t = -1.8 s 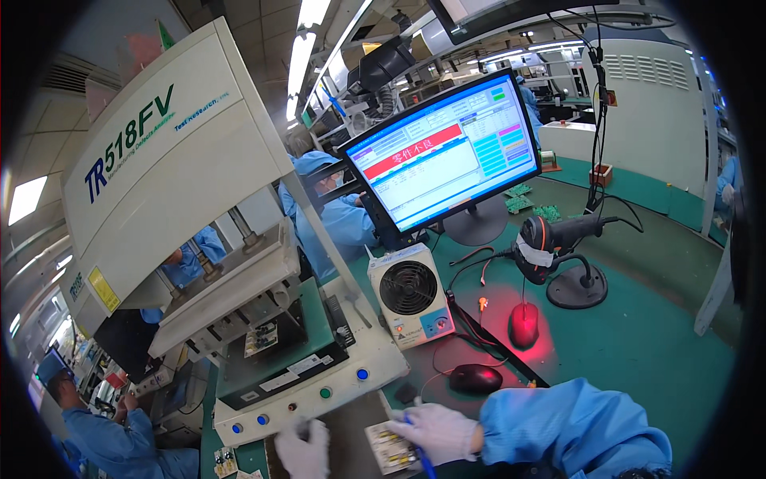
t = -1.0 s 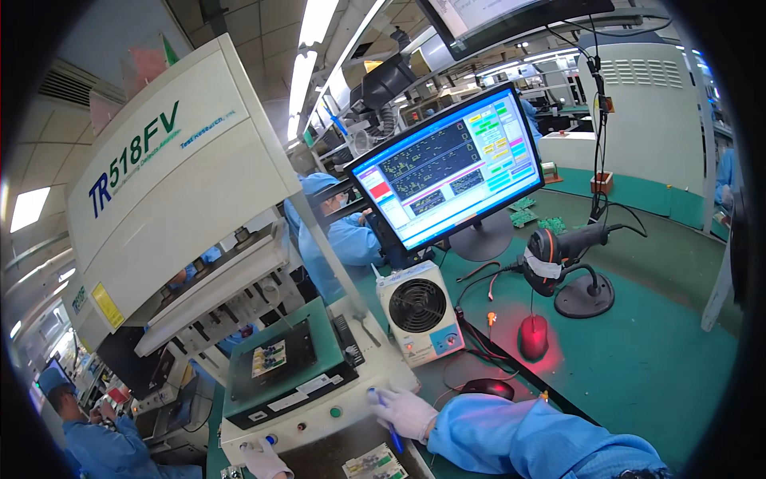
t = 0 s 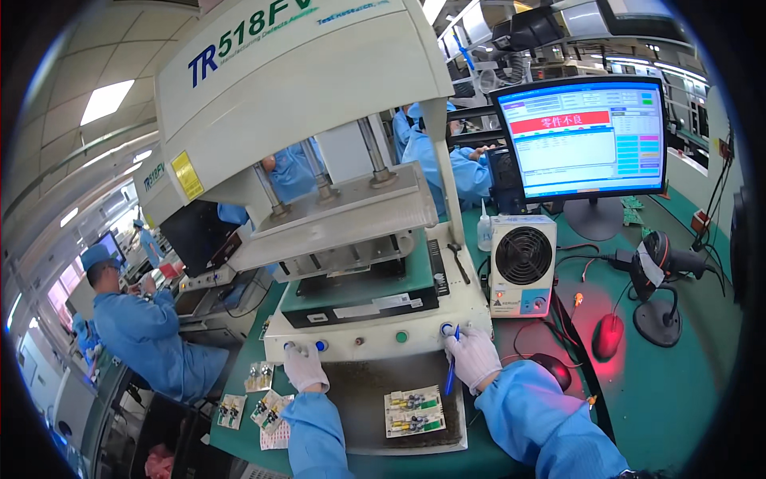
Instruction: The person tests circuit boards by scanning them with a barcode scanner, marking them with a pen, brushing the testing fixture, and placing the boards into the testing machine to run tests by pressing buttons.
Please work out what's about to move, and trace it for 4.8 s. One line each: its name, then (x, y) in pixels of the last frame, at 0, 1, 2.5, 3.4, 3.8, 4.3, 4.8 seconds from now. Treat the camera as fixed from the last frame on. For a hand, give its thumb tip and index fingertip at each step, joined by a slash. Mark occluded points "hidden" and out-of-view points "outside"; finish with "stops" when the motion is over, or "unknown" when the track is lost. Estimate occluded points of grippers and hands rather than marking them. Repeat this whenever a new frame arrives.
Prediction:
blue pen: (452, 362) (561, 462) (561, 434) (550, 428) stops
left hand: (310, 344)/(299, 348) (310, 348)/(305, 348) (308, 359)/(307, 361) stops
right hand: (452, 351)/(455, 350) outside/(501, 466) (547, 426)/(537, 414) (542, 418)/(529, 408) stops

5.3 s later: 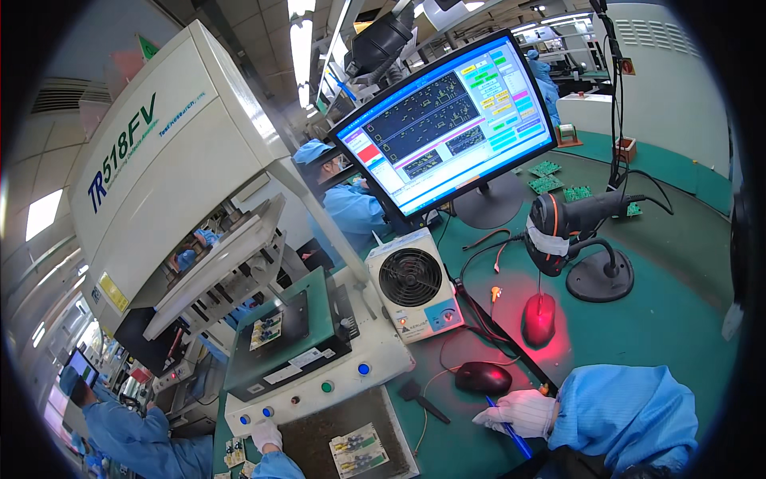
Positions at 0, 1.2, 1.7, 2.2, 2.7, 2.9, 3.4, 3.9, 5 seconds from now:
blue pen: (510, 429) (389, 400) (387, 397) (390, 397) (395, 391) (397, 389) (392, 399) (391, 390) (392, 389)
right hand: (495, 426)/(475, 420) (383, 384)/(380, 377) (379, 384)/(381, 384) (383, 384)/(379, 380) (386, 380)/(382, 374) stops

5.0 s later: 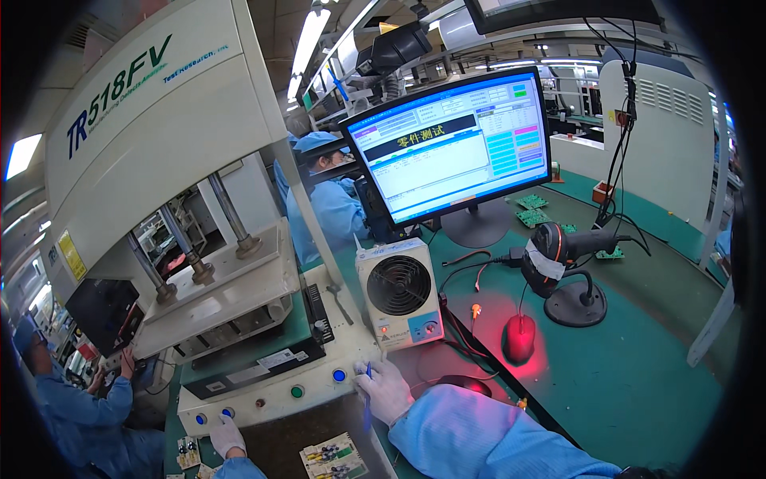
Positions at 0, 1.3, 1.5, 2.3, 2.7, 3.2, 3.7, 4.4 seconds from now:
blue pen: (367, 398) (368, 401) (368, 401) (344, 474) (344, 466) (341, 442) (240, 323) (246, 327)
cream circuit board panel: (235, 323) (235, 323) (235, 323) (235, 323) (238, 323) (234, 358) (332, 455) (328, 455)
cream circuit board panel: (334, 460) (334, 460) (334, 460) (334, 460) (329, 463) (318, 430) (233, 322) (233, 327)
left hand: (225, 424)/(218, 417) (225, 424)/(216, 416) (224, 424)/(215, 416) (218, 388)/(218, 397) (241, 336)/(234, 323) (243, 385)/(240, 367) (338, 467)/(327, 451) (332, 462)/(321, 447)
right hand: (362, 387)/(361, 381) (361, 389)/(362, 385) (361, 389)/(362, 385) outside/(316, 446) outside/(320, 442) (327, 464)/(314, 413) (234, 343)/(232, 308) (236, 342)/(240, 317)

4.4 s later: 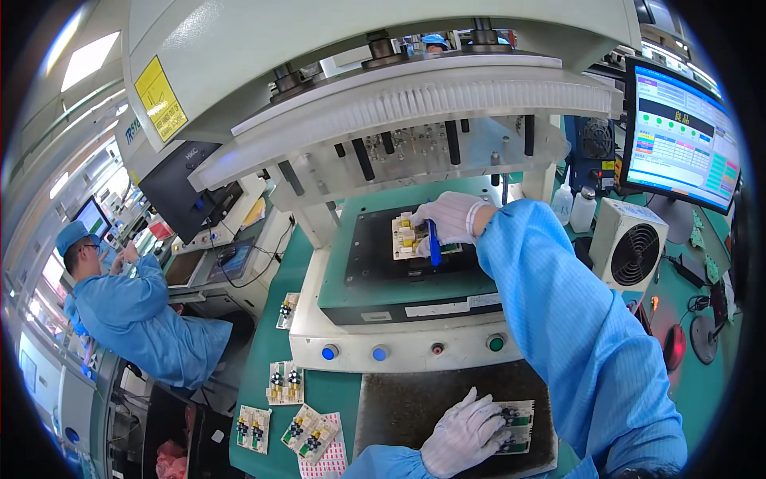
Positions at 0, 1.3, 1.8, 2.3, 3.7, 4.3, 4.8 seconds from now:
blue pen: (433, 239) (535, 377) (536, 377) (536, 376) hidden hidden hidden
cream circuit board panel: (503, 428) (498, 427) (498, 427) (498, 427) (683, 355) stops
left hand: (506, 436)/(501, 418) (361, 364)/(335, 355) (358, 363)/(339, 360) (357, 364)/(343, 364) (693, 353)/(690, 356) (663, 373)/(687, 351) (682, 362)/(685, 344)
right hand: (419, 258)/(422, 224) (527, 361)/(538, 348) (533, 363)/(541, 350) (532, 367)/(541, 350) unknown

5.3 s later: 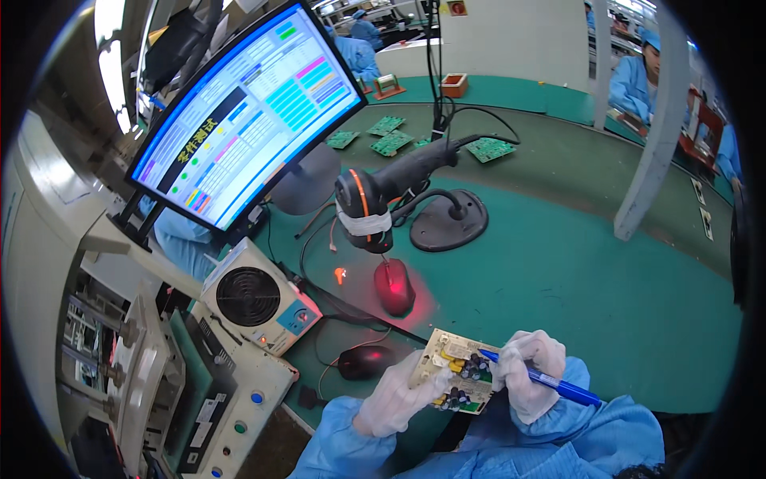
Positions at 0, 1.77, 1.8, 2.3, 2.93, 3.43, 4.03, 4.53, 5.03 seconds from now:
blue pen: (542, 378) (544, 389) (550, 389) (599, 422) hidden hidden (650, 195) hidden hidden
cream circuit board panel: (456, 371) (478, 352) (484, 350) (506, 414) (548, 214) (564, 201) (582, 186) stops
left hand: (443, 388)/(449, 365) (471, 371)/(458, 340) (467, 369)/(450, 334) (560, 376)/(553, 379) (558, 179)/(549, 183) (583, 160)/(563, 154) (536, 409)/(535, 390) (443, 437)/(441, 432) (405, 454)/(394, 448)
right hand: (502, 357)/(512, 362) (511, 358)/(512, 357) (521, 357)/(520, 358) (560, 423)/(567, 416) (648, 183)/(642, 187) (639, 188)/(643, 187) (651, 185)/(658, 187) (643, 173)/(639, 169) (582, 334)/(579, 310)

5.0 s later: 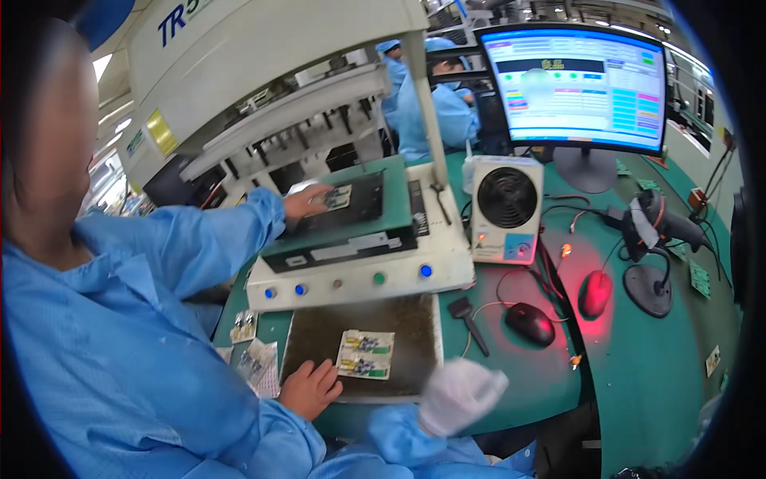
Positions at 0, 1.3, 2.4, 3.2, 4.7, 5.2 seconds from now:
blue pen: hidden (656, 439) (662, 434) (661, 427) (659, 418) (664, 409)
cream circuit board panel: (365, 354) (365, 354) (365, 354) (525, 394) (590, 309) (585, 396)
left hand: (495, 416)/(497, 403) (397, 307)/(392, 303) (400, 298)/(418, 269) (537, 389)/(538, 367) (602, 301)/(594, 286) (619, 386)/(604, 363)
right hand: (663, 432)/(676, 413) (641, 421)/(653, 421) (651, 414)/(659, 416) (653, 404)/(658, 406) (658, 393)/(658, 379) (657, 375)/(658, 385)

